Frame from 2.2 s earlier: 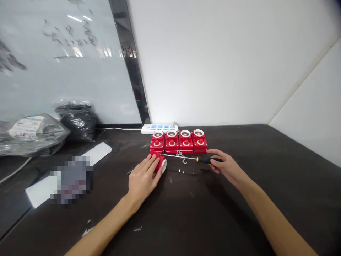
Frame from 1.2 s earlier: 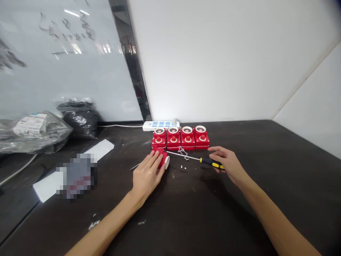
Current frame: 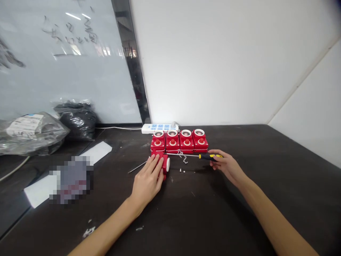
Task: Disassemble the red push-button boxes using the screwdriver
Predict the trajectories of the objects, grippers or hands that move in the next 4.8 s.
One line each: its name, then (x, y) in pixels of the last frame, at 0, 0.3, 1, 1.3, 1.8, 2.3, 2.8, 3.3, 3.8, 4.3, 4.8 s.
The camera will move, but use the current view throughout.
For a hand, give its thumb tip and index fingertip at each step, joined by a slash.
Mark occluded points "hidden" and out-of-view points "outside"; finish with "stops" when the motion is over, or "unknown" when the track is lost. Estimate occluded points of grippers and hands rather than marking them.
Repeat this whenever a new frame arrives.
right hand: (212, 155)/(209, 153) (212, 153)/(210, 152) (214, 152)/(211, 153) (214, 153)/(211, 153) (213, 153)/(211, 152) (213, 156)/(213, 152) (216, 151)/(213, 153) (215, 155)/(214, 150) (216, 152)/(213, 151) (215, 151)/(214, 152) (216, 152)/(217, 152)

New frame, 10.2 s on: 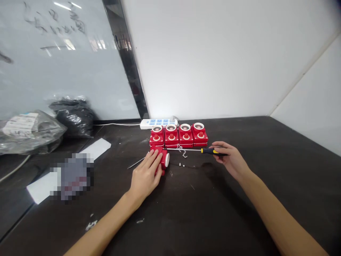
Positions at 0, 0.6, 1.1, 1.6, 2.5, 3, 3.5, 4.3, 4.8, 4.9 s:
black and yellow screwdriver: (201, 150) (205, 149) (212, 149) (214, 150) (217, 147) (215, 147) (214, 149) (208, 154) (200, 158) (200, 158)
red push-button box: (161, 160) (161, 160) (160, 160) (157, 166) (152, 159) (152, 159) (152, 159) (156, 158) stops
left hand: (160, 166)/(164, 154) (159, 166)/(164, 154) (162, 165)/(164, 155) (175, 155)/(173, 150) (177, 155)/(177, 157) (177, 162)/(177, 164) (178, 161)/(177, 163) (156, 174)/(158, 153) (157, 170)/(158, 154) (157, 170)/(158, 154)
right hand: (214, 149)/(214, 145) (218, 148)/(218, 144) (226, 147)/(226, 143) (228, 147)/(227, 142) (233, 146)/(234, 144) (231, 146)/(232, 144) (230, 147)/(230, 145) (222, 150)/(222, 145) (214, 155)/(213, 150) (214, 155)/(213, 150)

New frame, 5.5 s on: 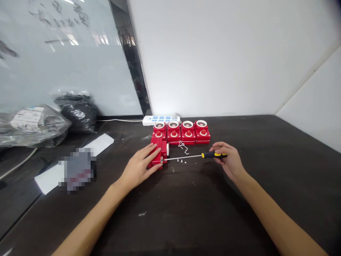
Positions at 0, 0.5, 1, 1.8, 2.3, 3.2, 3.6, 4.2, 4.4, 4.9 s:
right hand: (216, 152)/(215, 148) (214, 151)/(214, 148) (212, 145)/(211, 151) (211, 145)/(214, 154) (211, 144)/(211, 151) (214, 147)/(211, 148) (213, 149)/(209, 150) (214, 147)/(210, 146) (212, 146)/(210, 148) (215, 156)/(214, 149)

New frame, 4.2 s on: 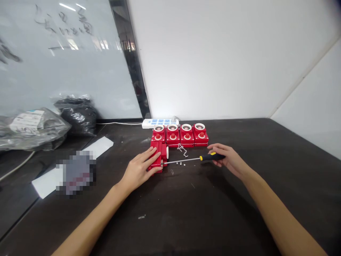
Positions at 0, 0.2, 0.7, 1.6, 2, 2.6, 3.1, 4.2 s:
right hand: (212, 149)/(209, 149) (210, 148)/(208, 151) (213, 158)/(212, 152) (213, 156)/(211, 153) (211, 151)/(209, 151) (209, 151)/(208, 147) (213, 148)/(210, 149) (212, 147)/(209, 147)

